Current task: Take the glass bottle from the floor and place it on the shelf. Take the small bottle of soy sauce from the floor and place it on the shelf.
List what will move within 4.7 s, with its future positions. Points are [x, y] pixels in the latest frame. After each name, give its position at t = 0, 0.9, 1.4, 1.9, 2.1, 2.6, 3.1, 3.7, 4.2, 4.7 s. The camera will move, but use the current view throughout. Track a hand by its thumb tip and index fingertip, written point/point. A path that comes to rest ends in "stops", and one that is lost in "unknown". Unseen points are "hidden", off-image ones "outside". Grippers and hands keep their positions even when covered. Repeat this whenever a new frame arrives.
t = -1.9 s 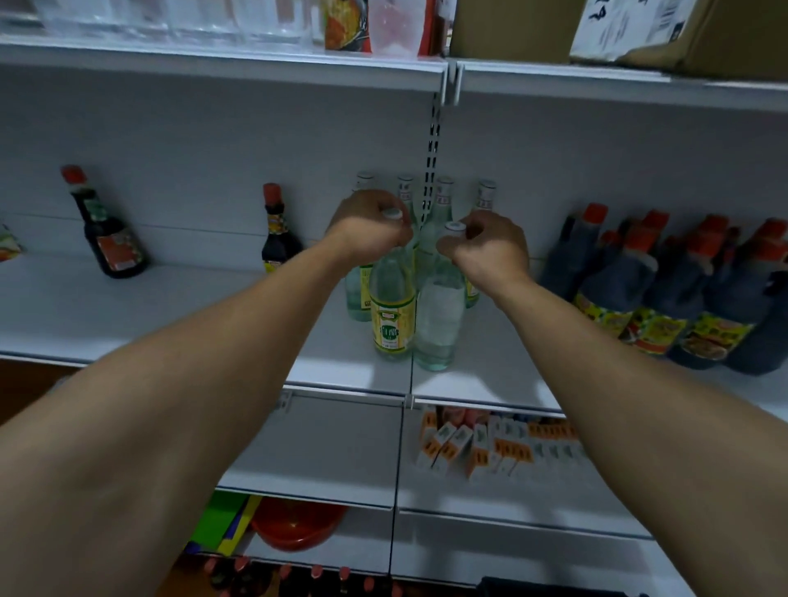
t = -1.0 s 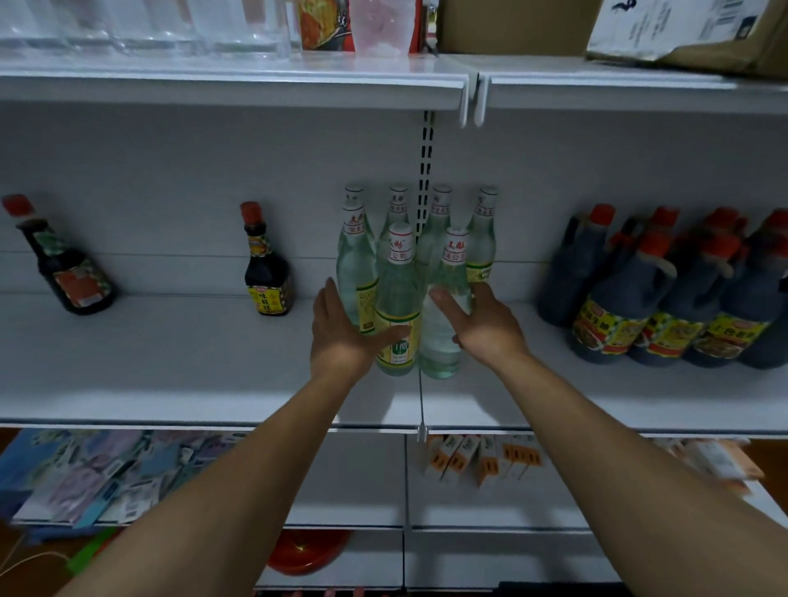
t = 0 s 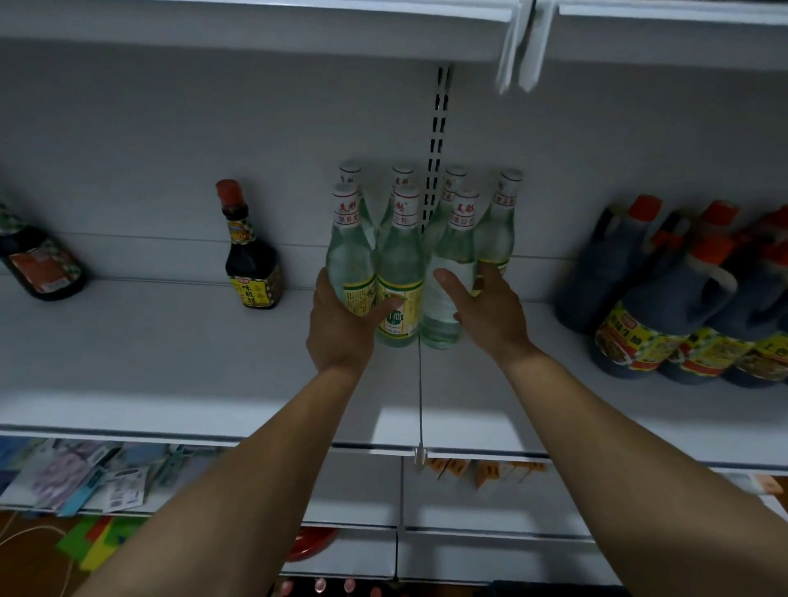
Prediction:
left hand: [405, 299]/[339, 265] [351, 335]/[343, 343] [303, 527]/[297, 545] outside outside outside outside outside outside [212, 539]/[205, 486]
right hand: [435, 271]/[453, 267] [410, 308]/[429, 307] [305, 449]/[323, 446] [341, 576]/[352, 568] outside outside outside outside outside [304, 551]/[331, 552]

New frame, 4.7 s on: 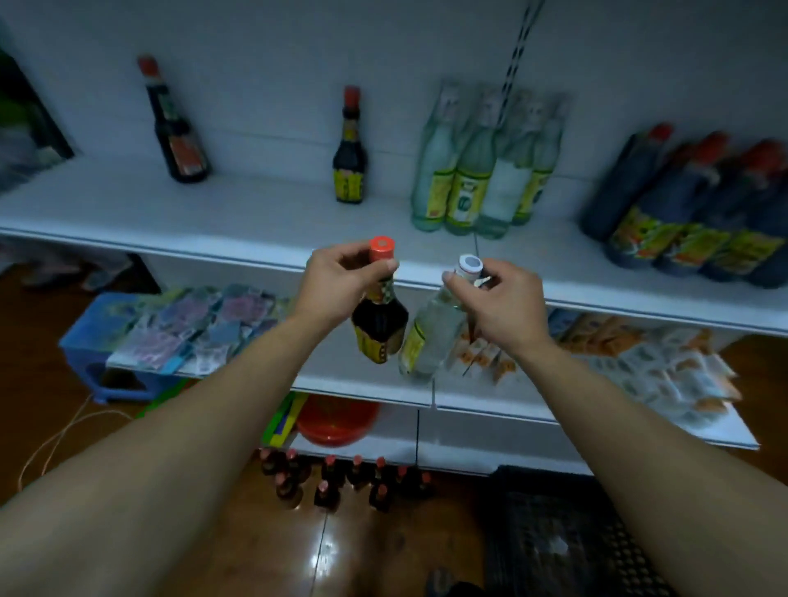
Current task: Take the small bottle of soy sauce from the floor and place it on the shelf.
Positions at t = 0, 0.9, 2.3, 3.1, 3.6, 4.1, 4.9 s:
clear glass bottle with white cap: [437, 326] [543, 211] [546, 183] stops
small soy sauce bottle with yellow label: [380, 315] [476, 212] [470, 202] [456, 206] [404, 199] [374, 170] [373, 156]
left hand: [392, 265]/[385, 241] [488, 163]/[481, 149] [473, 200]/[458, 189] [367, 172]/[351, 159] [358, 174]/[353, 151] [344, 172]/[326, 145] [350, 172]/[330, 148]
right hand: [446, 273]/[457, 283] [560, 142]/[564, 156] [537, 187]/[559, 174] [445, 224]/[474, 209] [397, 227]/[420, 208] [369, 193]/[393, 179] [366, 171]/[381, 167]

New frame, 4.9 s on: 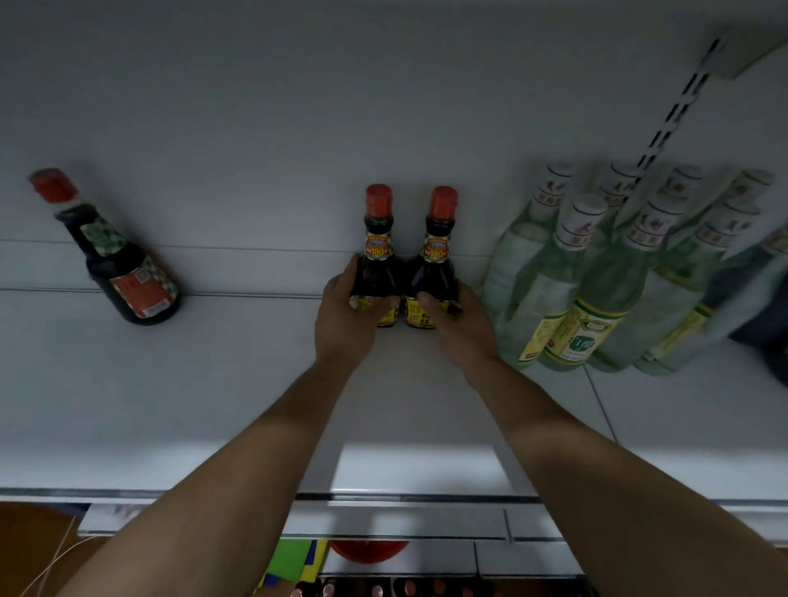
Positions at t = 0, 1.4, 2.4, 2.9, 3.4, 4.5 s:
small soy sauce bottle with yellow label: [378, 272] [377, 243] stops
small soy sauce bottle with yellow label: [432, 273] [437, 243] stops
left hand: [397, 297]/[360, 255] outside outside unknown
right hand: [420, 292]/[437, 274] [431, 559]/[430, 519] outside outside outside outside

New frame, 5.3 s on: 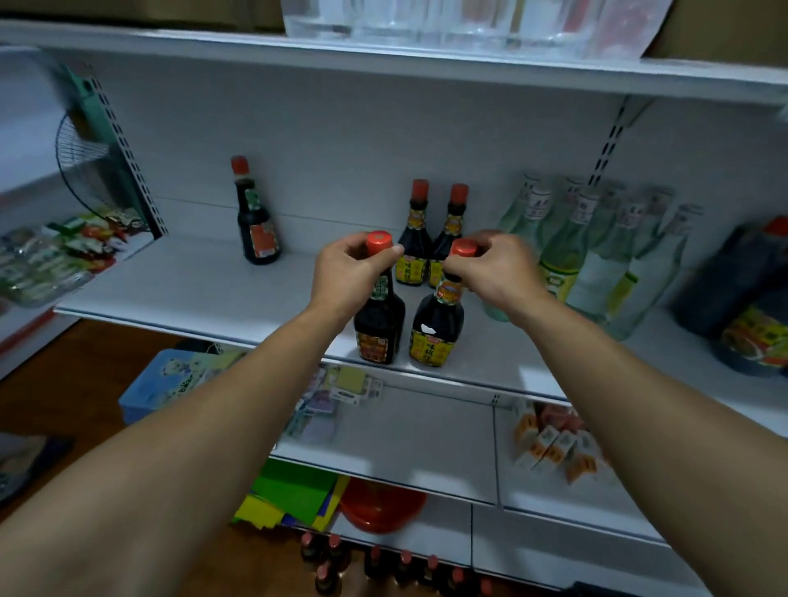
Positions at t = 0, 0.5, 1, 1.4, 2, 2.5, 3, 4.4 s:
small soy sauce bottle with red cap: [379, 313] [398, 292] [400, 284] [407, 267] [408, 261] stops
small soy sauce bottle with yellow label: [440, 316] [451, 294] [447, 285] [448, 272] [447, 265] [449, 257] stops
left hand: [402, 246]/[391, 238] [420, 243]/[411, 235] [408, 276]/[401, 261] [414, 259]/[409, 245] [415, 253]/[410, 237] [400, 264]/[393, 265] [386, 350]/[385, 358] [452, 591]/[446, 590]
right hand: [442, 261]/[450, 261] [445, 250]/[450, 245] [440, 276]/[450, 269] [441, 265]/[455, 257] [441, 260]/[453, 248] [453, 269]/[465, 274] [429, 311]/[437, 310] [487, 579]/[490, 578]

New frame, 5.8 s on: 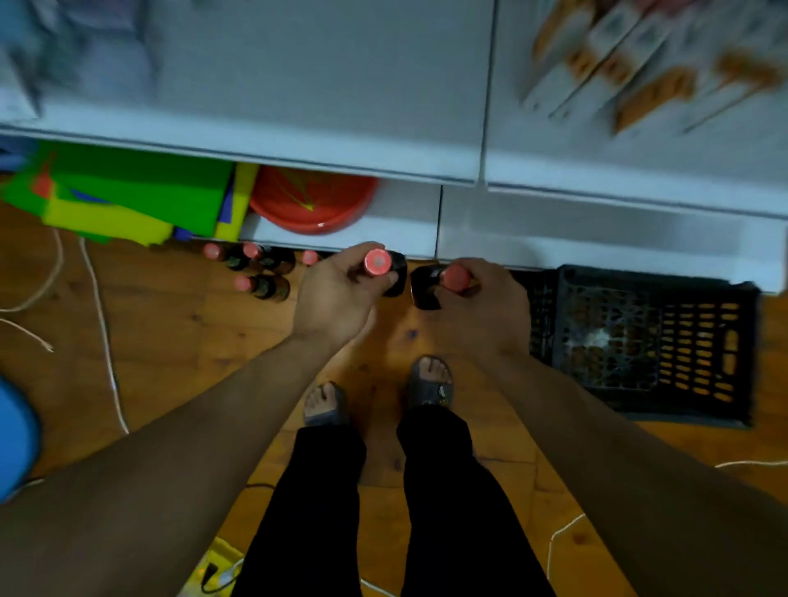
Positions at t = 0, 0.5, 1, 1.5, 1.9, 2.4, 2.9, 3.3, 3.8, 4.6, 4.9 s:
small soy sauce bottle with yellow label: [385, 271] [50, 118] hidden hidden hidden hidden hidden hidden hidden hidden hidden

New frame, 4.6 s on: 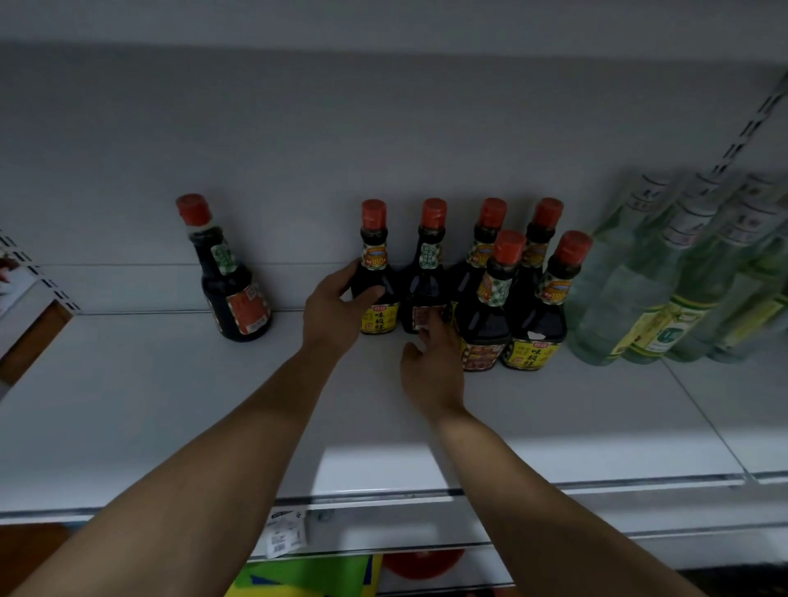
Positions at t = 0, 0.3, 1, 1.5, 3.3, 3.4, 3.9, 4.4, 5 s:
small soy sauce bottle with red cap: outside outside outside outside outside outside outside outside [462, 562]
small soy sauce bottle with yellow label: outside outside outside outside outside outside outside outside [546, 510]
left hand: [378, 288]/[357, 261] [370, 285]/[351, 266] [370, 403]/[371, 410] outside outside outside outside outside [475, 445]/[469, 413]
right hand: [408, 346]/[427, 303] [409, 341]/[417, 307] [432, 373]/[425, 351] [501, 575]/[485, 550] outside outside outside outside [586, 423]/[600, 406]

